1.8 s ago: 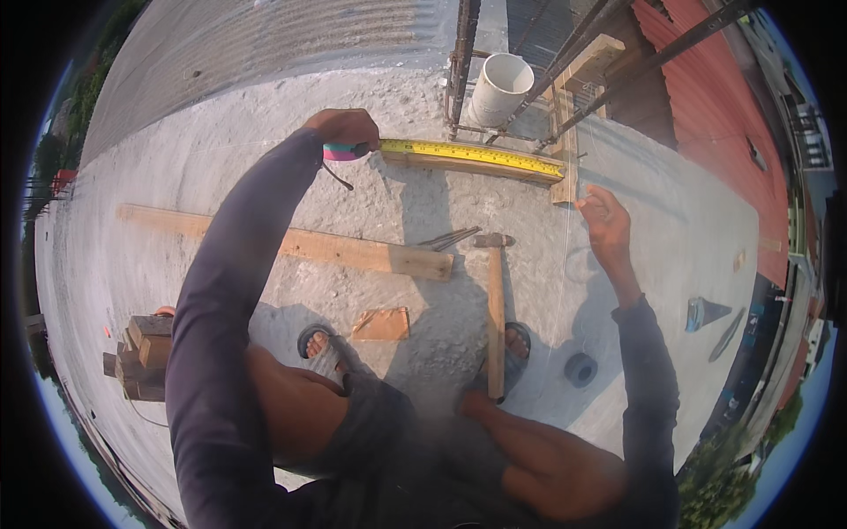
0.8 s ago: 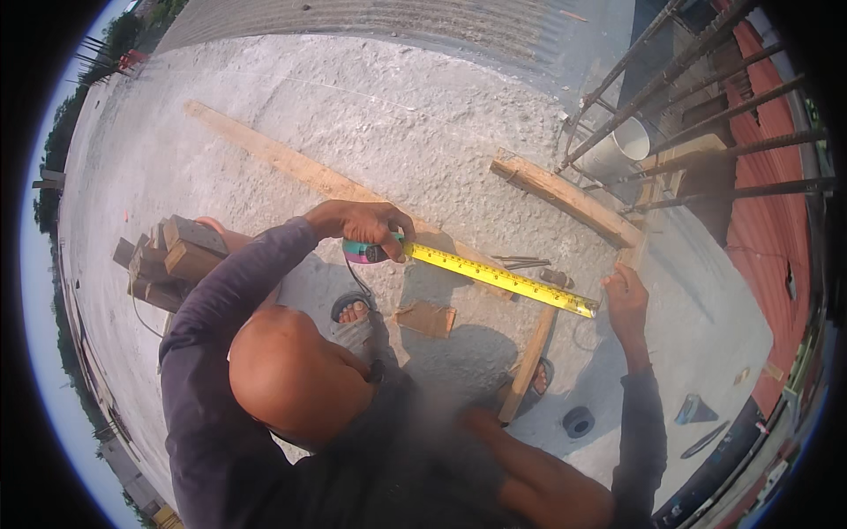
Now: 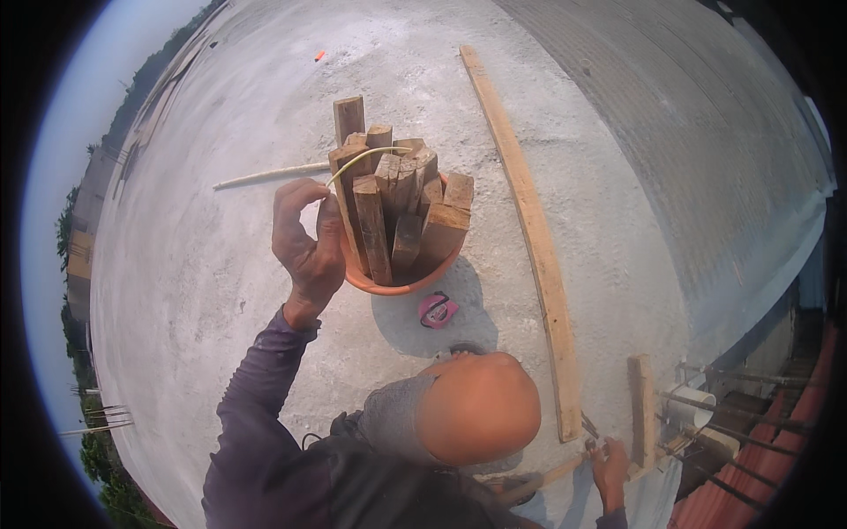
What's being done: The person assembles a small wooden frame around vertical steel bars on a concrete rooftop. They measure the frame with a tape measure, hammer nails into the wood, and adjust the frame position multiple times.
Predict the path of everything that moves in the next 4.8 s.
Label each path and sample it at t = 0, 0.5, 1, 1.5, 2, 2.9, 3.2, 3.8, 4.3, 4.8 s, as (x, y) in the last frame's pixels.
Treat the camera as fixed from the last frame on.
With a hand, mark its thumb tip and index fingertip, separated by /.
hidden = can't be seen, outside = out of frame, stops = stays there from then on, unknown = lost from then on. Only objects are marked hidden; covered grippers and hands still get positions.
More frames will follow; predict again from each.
orange bucket of wood offcuts: (401, 227) (385, 209) (389, 223) (405, 257) (401, 227) stops
short cement-crusted wooden block: (349, 123) (353, 137) (349, 160) (350, 173) (370, 142) (480, 145) (529, 260) (453, 280) (470, 303) (463, 298)
wooden-handled hammer: (559, 472) (559, 472) (559, 472) (559, 472) (559, 472) (559, 472) (547, 470) (572, 478) (543, 356) (512, 348)
left hand: (335, 202)/(333, 192) (347, 218)/(344, 198) (343, 285)/(331, 260) (364, 348)/(358, 319) (363, 144)/(360, 131) (540, 108)/(580, 125) (590, 258)/(589, 252) (474, 288)/(465, 260) (486, 332)/(464, 275) (486, 326)/(458, 277)
right hand: (598, 450)/(608, 439) (612, 392)/(619, 378) (604, 398)/(612, 386) (609, 398)/(617, 387) (605, 392)/(615, 378) (568, 448)/(586, 440) (518, 476)/(542, 483) (550, 474)/(560, 478) (521, 378)/(541, 369) (509, 366)/(525, 355)

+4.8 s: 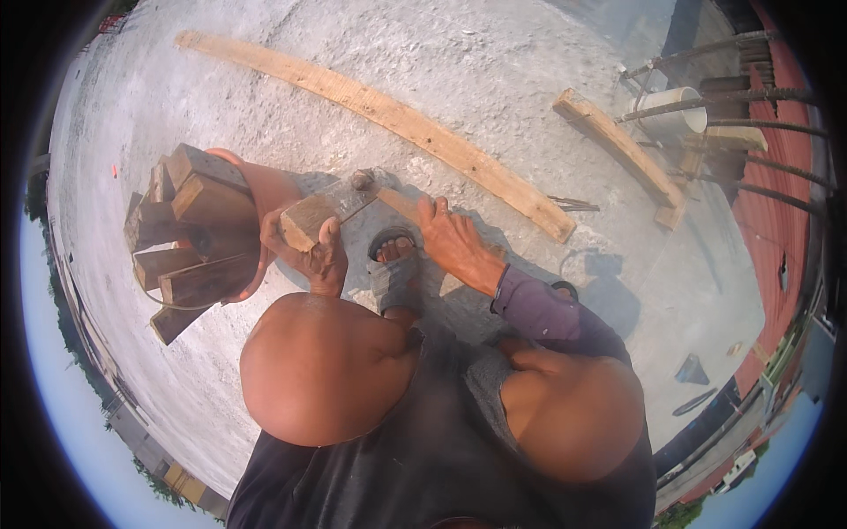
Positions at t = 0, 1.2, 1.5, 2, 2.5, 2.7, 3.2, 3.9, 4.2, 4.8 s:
left hand: (345, 224)/(283, 211) (352, 226)/(294, 210) (346, 236)/(296, 214) (341, 240)/(293, 222) (334, 246)/(286, 230) (332, 241)/(283, 228) (334, 249)/(290, 237) (361, 284)/(333, 268) (387, 302)/(369, 285) (400, 350)/(394, 348)
right hand: (430, 223)/(435, 199) (421, 224)/(437, 210) (420, 229)/(434, 215) (422, 239)/(420, 206) (413, 236)/(429, 219) (408, 248)/(424, 228) (404, 236)/(414, 215) (404, 252)/(422, 236) (404, 239)/(421, 226) (419, 251)/(425, 232)

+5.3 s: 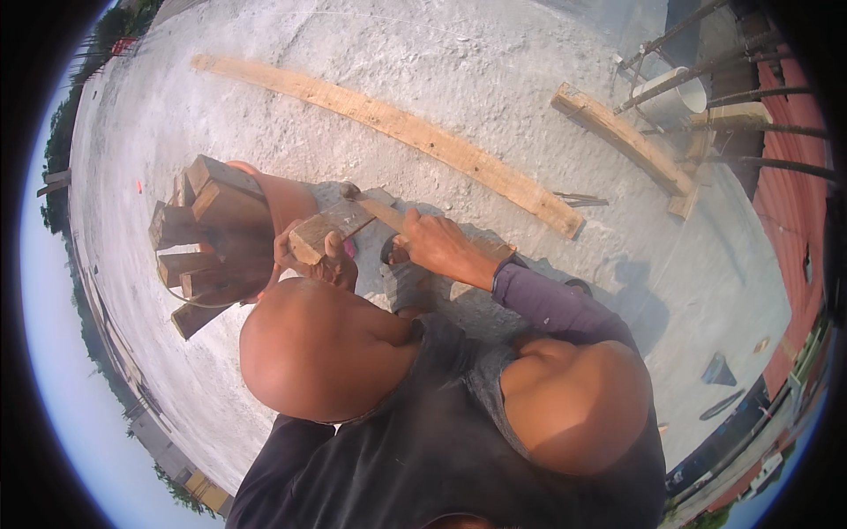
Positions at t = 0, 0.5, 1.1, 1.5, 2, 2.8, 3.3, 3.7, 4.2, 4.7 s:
short cement-crusted wooden block: (333, 225) (339, 223) (316, 82) outside (569, 32) (587, 78) (581, 74) (578, 75) (577, 67) (577, 65)
wooden-handled hammer: (393, 218) (404, 234) (520, 199) (613, 235) (592, 275) (580, 288) (582, 279) (579, 278) (572, 279) (585, 277)
left hand: (414, 325)/(406, 309) (411, 325)/(400, 295) (206, 17)/(218, 19) outside outside (625, 20)/(600, 20) (618, 24)/(598, 26) (614, 22)/(597, 23) (607, 19)/(595, 23) (606, 23)/(600, 15)
right hand: (405, 246)/(419, 232) (404, 264)/(426, 244) (496, 220)/(514, 203) (586, 246)/(595, 246) (570, 283)/(580, 285) (558, 293)/(564, 298) (559, 285)/(567, 291) (556, 284)/(567, 288) (550, 284)/(562, 289) (565, 284)/(586, 287)

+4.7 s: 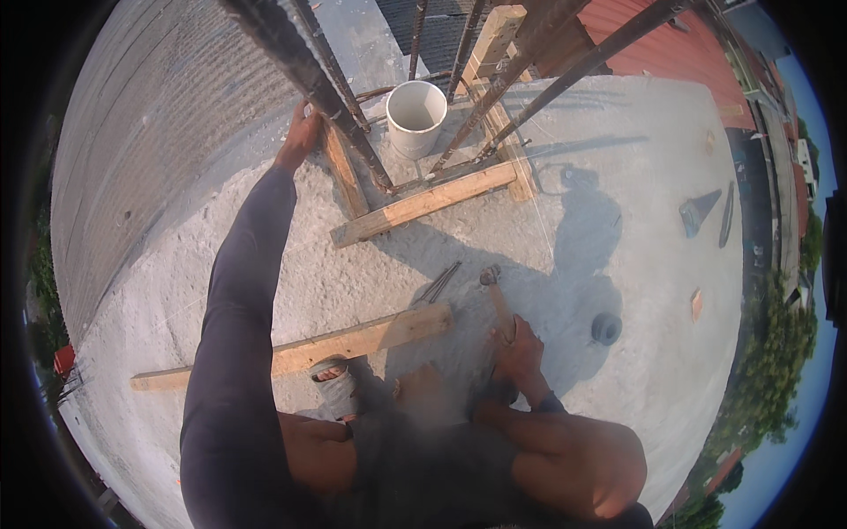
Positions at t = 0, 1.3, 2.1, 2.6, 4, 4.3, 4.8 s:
pink and teal tape measure: hidden hidden (331, 450) (319, 425) (359, 321) (302, 309) (287, 288)
wooden-handled hammer: (503, 315) (517, 336) stops
left hand: (322, 105)/(317, 95) (346, 368)/(343, 363) (346, 434)/(318, 435) (272, 408)/(302, 370) (356, 286)/(374, 286) (300, 287)/(321, 278) (288, 259)/(294, 263)
right hand: (495, 331)/(514, 314) (553, 308)/(558, 297) (431, 332)/(414, 323) (425, 328)/(407, 307) (492, 202)/(476, 188) (540, 179)/(528, 156) (559, 185)/(552, 167)

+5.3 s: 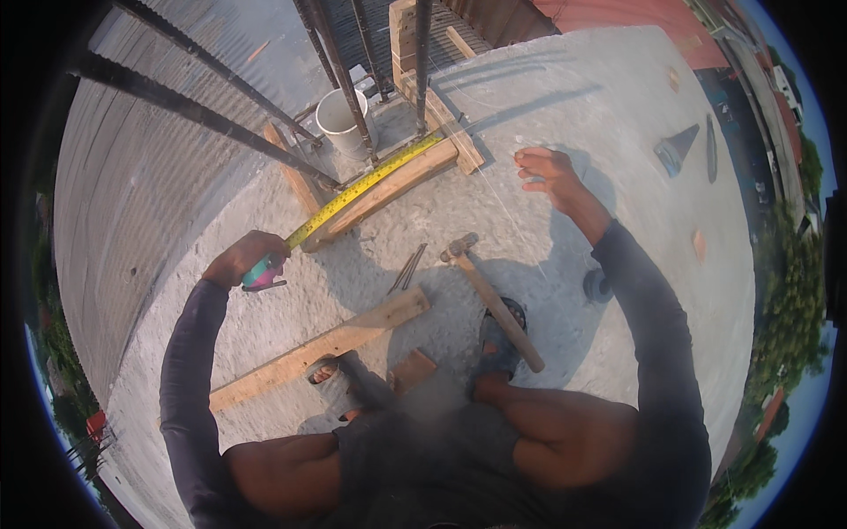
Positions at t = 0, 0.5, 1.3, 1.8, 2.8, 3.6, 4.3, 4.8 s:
pink and teal tape measure: (262, 271) (269, 256) (270, 273) (293, 343) (463, 298) (459, 300) stops
left hand: (276, 259)/(283, 258) (285, 245)/(291, 243) (281, 252)/(289, 259) (320, 318)/(323, 310) (290, 169)/(266, 169) (314, 170)/(297, 175) (305, 177)/(287, 182) (306, 175)/(289, 181)
right hand: (522, 163)/(515, 156) (528, 164)/(521, 158) (459, 221)/(459, 203) (412, 289)/(408, 274) (450, 252)/(449, 282) (441, 261)/(441, 283) stops

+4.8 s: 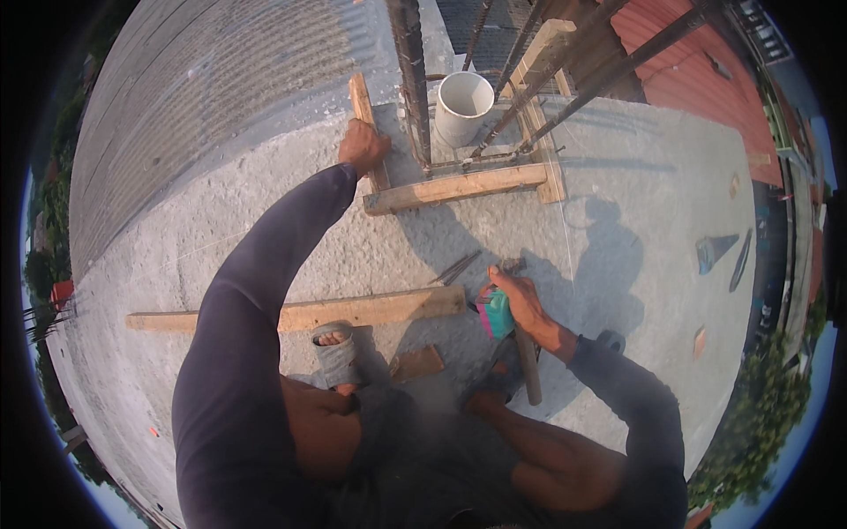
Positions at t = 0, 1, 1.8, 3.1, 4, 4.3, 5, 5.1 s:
pink and teal tape measure: (495, 312) (491, 304) (433, 269) (265, 227) (281, 209) (284, 202) stops
left hand: (386, 136)/(364, 135) (385, 133)/(353, 132) (449, 297)/(426, 229) (273, 220)/(292, 217) (293, 199)/(310, 204) (296, 194)/(311, 197) stops
right hand: (494, 269)/(485, 294) (493, 264)/(480, 284) (484, 253)/(454, 261) (609, 171)/(588, 171) (586, 198)/(575, 190) (582, 201)/(570, 192) (577, 207)/(567, 195) (575, 209)/(566, 194)

